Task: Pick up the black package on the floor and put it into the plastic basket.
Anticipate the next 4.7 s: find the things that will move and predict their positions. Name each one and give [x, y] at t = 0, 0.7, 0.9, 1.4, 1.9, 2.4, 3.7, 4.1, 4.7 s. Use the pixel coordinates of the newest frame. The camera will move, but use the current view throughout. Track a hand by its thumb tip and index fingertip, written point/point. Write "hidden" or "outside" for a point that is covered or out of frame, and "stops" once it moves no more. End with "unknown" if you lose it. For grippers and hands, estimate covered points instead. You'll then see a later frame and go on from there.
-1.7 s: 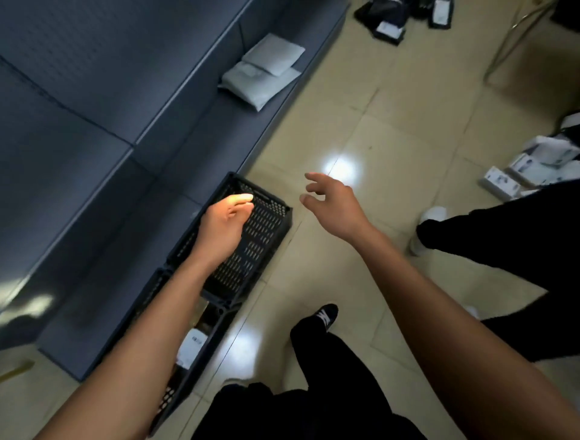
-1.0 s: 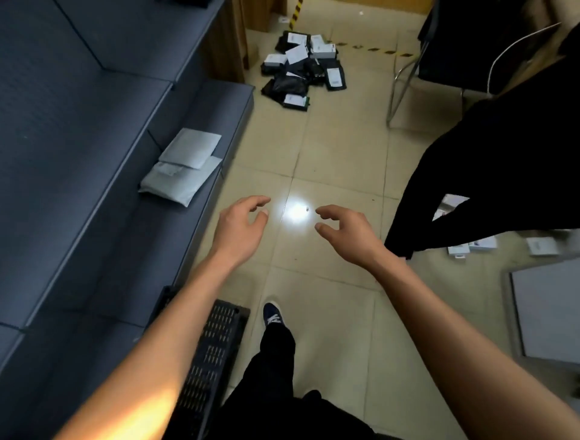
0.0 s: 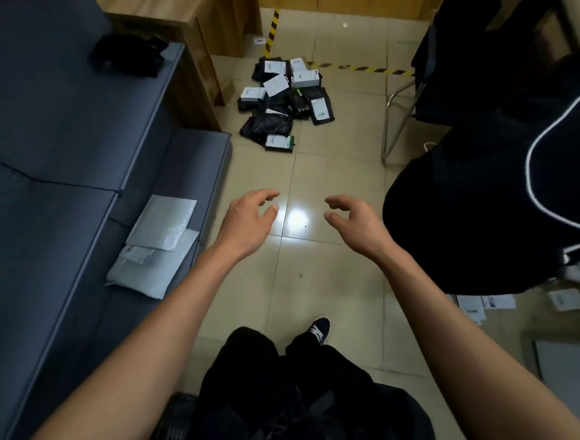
left hand: [273, 206]/[277, 195] [259, 78]/[263, 75] [279, 55]/[282, 53] outside outside outside [301, 22]/[296, 27] [290, 63]/[285, 67] [280, 77]/[273, 88]
right hand: [327, 213]/[325, 200] [299, 92]/[299, 89] [314, 72]/[314, 70] [348, 12]/[347, 14] outside outside [309, 18]/[303, 23] [297, 54]/[291, 55] [280, 73]/[272, 66]

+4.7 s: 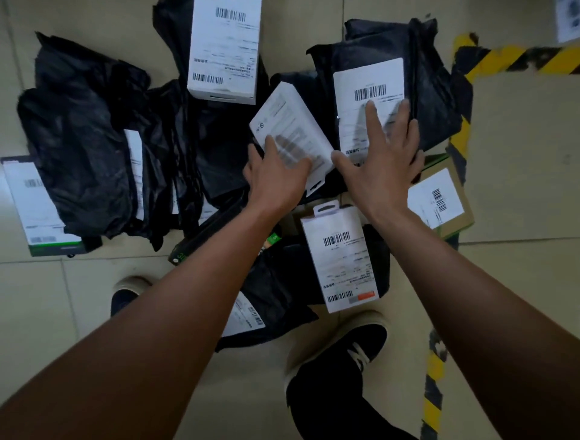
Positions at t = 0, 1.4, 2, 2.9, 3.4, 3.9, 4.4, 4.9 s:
white box with printed text: [292, 133] [237, 139] hidden hidden hidden hidden hidden hidden
black package with white label: [370, 107] [408, 141] hidden hidden hidden hidden hidden hidden
left hand: [309, 153]/[268, 132] [285, 202]/[240, 121] unknown
right hand: [336, 151]/[373, 101] [360, 189]/[406, 133] unknown

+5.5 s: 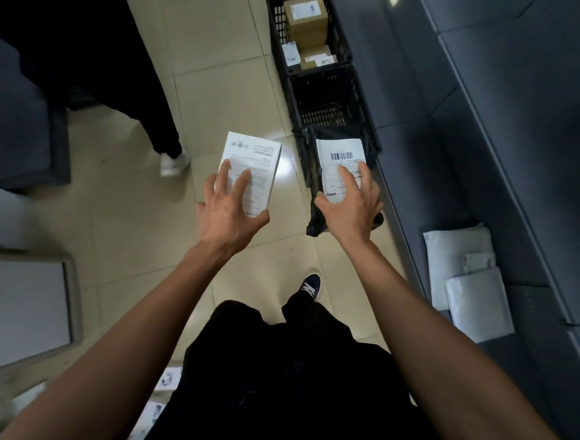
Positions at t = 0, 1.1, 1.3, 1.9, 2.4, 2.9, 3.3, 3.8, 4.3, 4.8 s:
white box with printed text: [249, 172] [249, 12] outside outside [305, 12] [314, 45] [314, 55] [315, 56] [315, 60] [322, 63]
black package with white label: [343, 177] [319, 68] [325, 55] [329, 50] [320, 58] [326, 90] [332, 102] [329, 110] stops
left hand: [266, 214]/[246, 173] [247, 42]/[247, 15] [262, 18]/outside [290, 1]/outside [290, 20]/[303, 14] [304, 53]/[314, 47] [303, 62]/[314, 56] [303, 63]/[314, 58] [303, 67]/[315, 61] [312, 71]/[323, 63]
right hand: [318, 196]/[339, 170] [295, 68]/[316, 64] [301, 50]/[322, 51] [309, 39]/[331, 45] [306, 46]/[322, 56] [315, 79]/[330, 88] [321, 95]/[335, 97] [319, 106]/[332, 106] [313, 112]/[328, 108] [314, 87]/[320, 84]

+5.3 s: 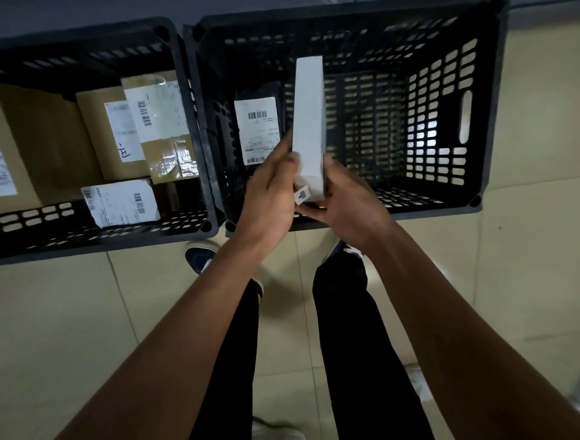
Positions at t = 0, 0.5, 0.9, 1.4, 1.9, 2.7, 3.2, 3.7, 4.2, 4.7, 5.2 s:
white box with printed text: [309, 127] [315, 136] [319, 135] [304, 154] [305, 129] [359, 125] [381, 112] [389, 104] [390, 106] [443, 107] hidden
left hand: [291, 156]/[299, 129] [292, 171]/[287, 132] [290, 158]/[284, 116] [272, 154]/[272, 123] [300, 159]/[273, 135] [347, 142]/[340, 124] [380, 136]/[378, 116] [368, 131]/[382, 114] [370, 127]/[372, 121] [408, 147]/[413, 145] unknown
right hand: [320, 157]/[303, 157] [335, 171]/[341, 142] [336, 166]/[337, 165] [345, 149]/[340, 141] [315, 175]/[319, 175] [377, 152]/[373, 133] [387, 137]/[391, 121] [377, 149]/[383, 116] [382, 149]/[393, 121] [465, 147]/[467, 135] outside

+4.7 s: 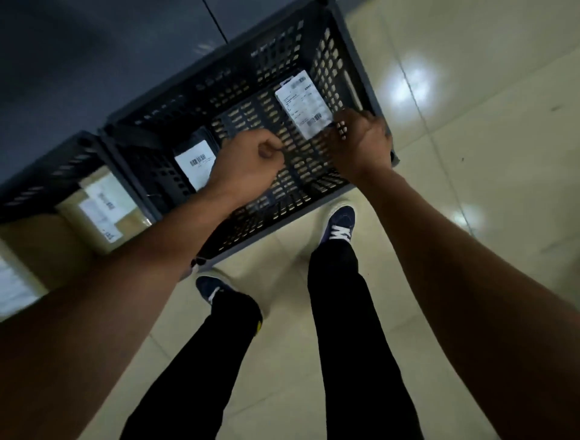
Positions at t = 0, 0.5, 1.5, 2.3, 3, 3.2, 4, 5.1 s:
left hand: [278, 152]/[285, 147] outside unknown
right hand: [334, 127]/[337, 114] outside unknown

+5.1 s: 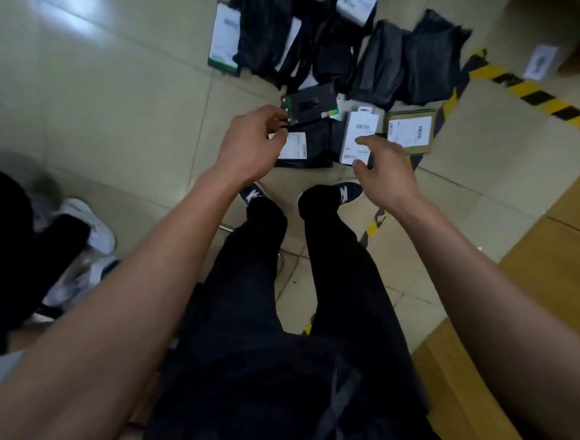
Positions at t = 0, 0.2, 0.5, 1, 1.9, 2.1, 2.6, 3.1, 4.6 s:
flat black package with white label: [301, 146] [301, 146] [301, 146] [300, 144] [276, 137] [276, 136] [278, 139] stops
boxy black package with white label: [338, 141] [338, 141] [338, 141] [338, 141] [338, 141] [338, 141] [336, 142] [342, 142] [318, 143]
white box with orange mark: [360, 136] [360, 136] [360, 136] [360, 136] [360, 136] [360, 136] [360, 136] [375, 135] [350, 145]
left hand: [282, 130]/[286, 118] [276, 149]/[278, 139] [288, 160]/[287, 150] [296, 162]/[284, 154] [285, 147]/[279, 141] [290, 145]/[270, 136] [288, 162]/[274, 141] [303, 158]/[284, 137] [301, 157]/[281, 136]
right hand: [358, 162]/[359, 141] [342, 161]/[341, 145] [332, 163]/[329, 150] [329, 157]/[324, 142] [312, 160]/[299, 153] [313, 162]/[301, 159] [328, 155]/[326, 131] [335, 147]/[335, 120] [308, 148]/[321, 130]

